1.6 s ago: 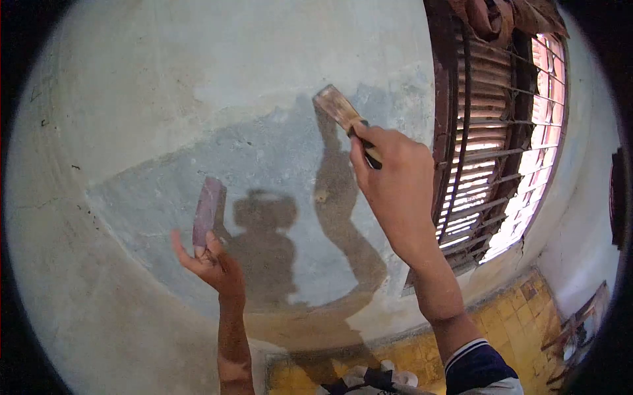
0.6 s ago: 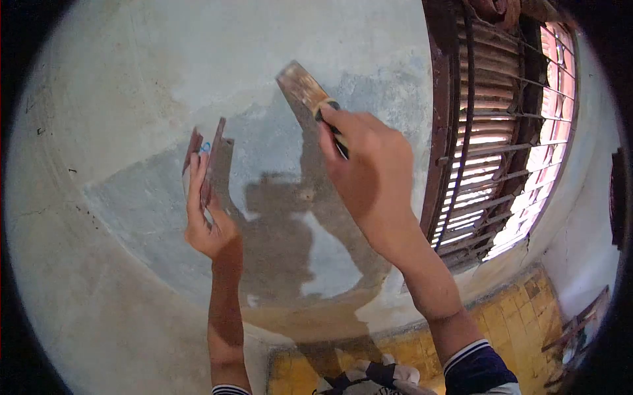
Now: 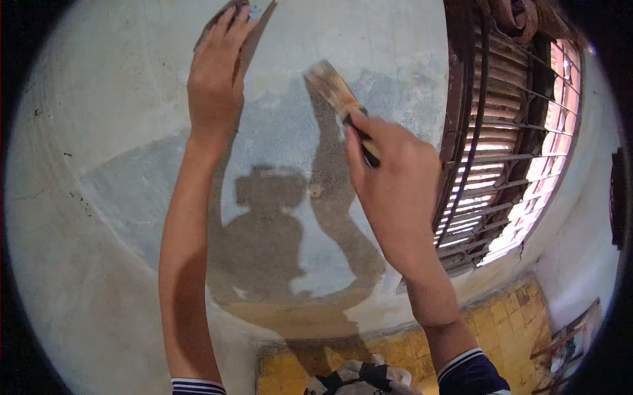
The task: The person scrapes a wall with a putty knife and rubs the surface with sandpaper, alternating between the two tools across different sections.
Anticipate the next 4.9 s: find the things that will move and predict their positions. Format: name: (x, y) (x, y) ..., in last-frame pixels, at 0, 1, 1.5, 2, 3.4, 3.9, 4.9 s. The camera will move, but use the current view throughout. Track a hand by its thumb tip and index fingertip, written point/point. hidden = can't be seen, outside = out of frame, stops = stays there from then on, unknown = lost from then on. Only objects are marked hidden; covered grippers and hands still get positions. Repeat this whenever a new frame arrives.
rusty putty knife with black and yellow handle: (348, 110) (316, 128) (313, 123) (310, 124) (411, 368) (427, 384) (349, 287)
folded reddish-brown sandpaper: (235, 25) hidden hidden hidden (300, 293) outside (271, 387)
left hand: (234, 49)/(252, 18) (221, 38)/(220, 12) (223, 38)/(221, 13) (223, 38)/(218, 13) (285, 301)/(282, 288) outside (281, 380)/(259, 370)
right hand: (351, 133)/(358, 118) (319, 143)/(331, 129) (309, 134)/(323, 124) (317, 141)/(331, 131) (418, 380)/(422, 366) (419, 387)/(423, 379) (330, 353)/(342, 330)

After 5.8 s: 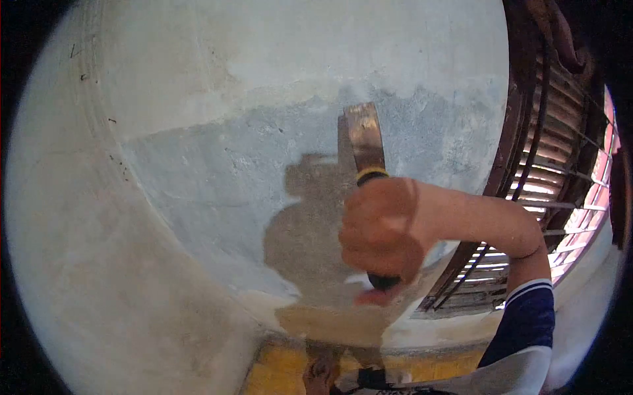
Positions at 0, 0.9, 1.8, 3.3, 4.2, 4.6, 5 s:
rusty putty knife with black and yellow handle: (372, 183) (356, 158) (360, 154) (360, 126) (392, 122) (383, 343) (371, 359)
folded reddish-brown sandpaper: (322, 363) (272, 375) (282, 367) (272, 376) (266, 372) (266, 346) (277, 296)
left hand: (289, 362)/(274, 354) (270, 369)/(264, 361) (283, 371)/(285, 360) (281, 382)/(279, 373) (267, 376)/(259, 366) (265, 353)/(258, 343) (266, 303)/(264, 295)
right hand: (359, 273)/(377, 239) (329, 251)/(354, 219) (337, 259)/(358, 224) (324, 207)/(344, 202) (341, 191)/(368, 182) (358, 385)/(375, 378) (363, 370)/(368, 356)

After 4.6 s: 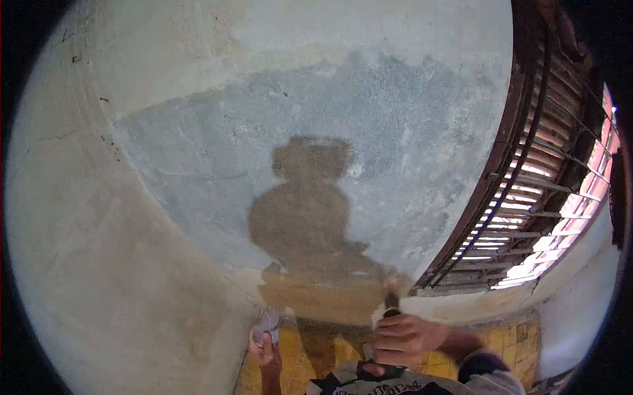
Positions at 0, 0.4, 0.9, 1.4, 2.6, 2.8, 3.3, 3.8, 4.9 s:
rusty putty knife with black and yellow handle: (392, 316) (374, 336) (371, 335) (370, 262) (327, 123) (318, 116) (325, 109) (340, 94) (330, 116)
folded reddish-brown sandpaper: (266, 326) (277, 271) (278, 26) (274, 25) stops
left hand: (265, 334)/(257, 324) (267, 279)/(263, 271) (297, 56)/(288, 20) (295, 58)/(283, 17) (289, 57)/(285, 18) stops
right hand: (368, 361)/(385, 353) (367, 347)/(371, 333) (363, 343)/(362, 328) (377, 333)/(352, 299) (309, 209)/(316, 180) (291, 210)/(294, 184) (298, 218)/(301, 194) (313, 190)/(319, 169) (302, 231)/(304, 189)

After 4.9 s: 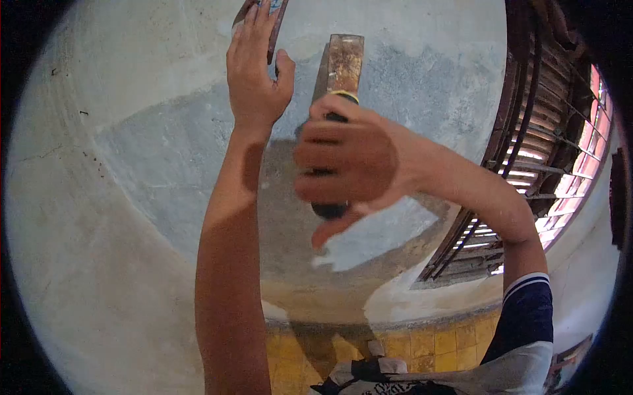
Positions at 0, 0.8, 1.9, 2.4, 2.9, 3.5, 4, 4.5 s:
rusty putty knife with black and yellow handle: (338, 111) (328, 143) (356, 102) (368, 316) (383, 359) (374, 315) (325, 356) (385, 293)
folded reddish-brown sandpaper: (263, 18) (263, 16) (265, 14) (266, 19) (248, 239) (258, 332) (244, 377) (265, 337)
left hand: (282, 51)/(277, 9) (282, 50)/(277, 9) (279, 41)/(276, 9) (270, 46)/(270, 14) (397, 105)/(427, 95) (257, 344)/(251, 337) (239, 368)/(236, 356) (260, 348)/(263, 332)
right hand: (316, 238)/(316, 191) (309, 213)/(324, 198) (311, 182)/(341, 157) (363, 370)/(346, 365) (371, 365)/(373, 359) (366, 325)/(365, 313) (312, 347)/(317, 343) (365, 314)/(383, 302)

